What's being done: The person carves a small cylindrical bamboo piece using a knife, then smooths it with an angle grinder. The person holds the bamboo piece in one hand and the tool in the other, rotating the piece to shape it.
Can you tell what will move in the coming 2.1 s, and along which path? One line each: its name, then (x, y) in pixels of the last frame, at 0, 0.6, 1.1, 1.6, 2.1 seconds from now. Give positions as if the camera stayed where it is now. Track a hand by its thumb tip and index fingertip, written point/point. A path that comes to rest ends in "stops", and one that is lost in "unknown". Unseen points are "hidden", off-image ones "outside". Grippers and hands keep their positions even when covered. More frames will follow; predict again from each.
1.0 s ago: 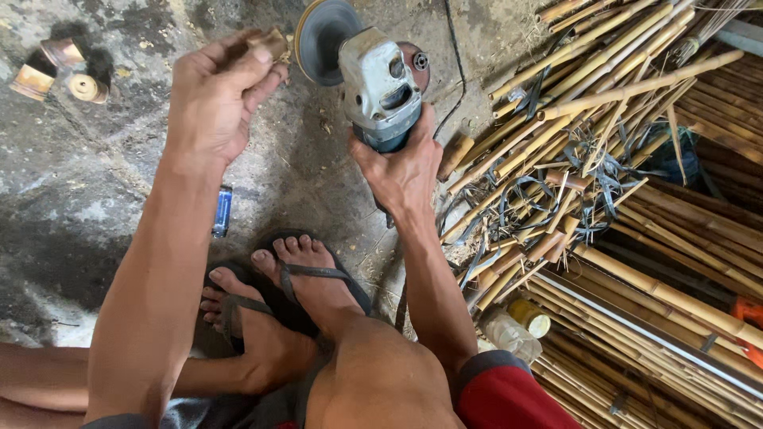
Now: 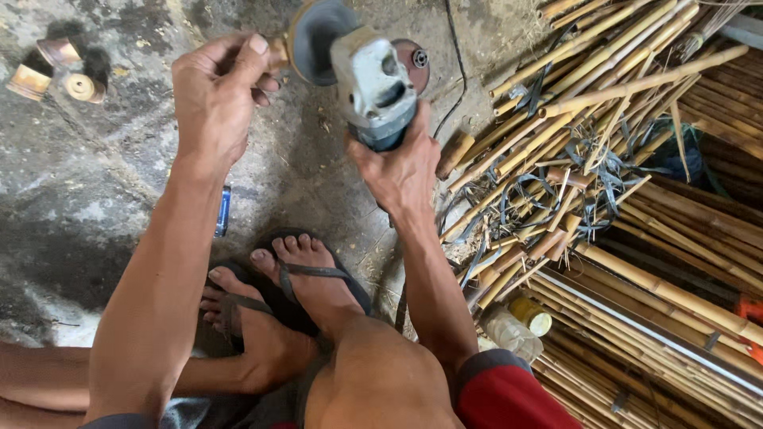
small cylindrical bamboo piece: (275, 54) (267, 51) (259, 46) (267, 50) (267, 57)
left hand: (263, 48)/(266, 39) (248, 36)/(264, 58) (256, 48)/(255, 35) (268, 57)/(262, 39) (248, 43)/(264, 66)

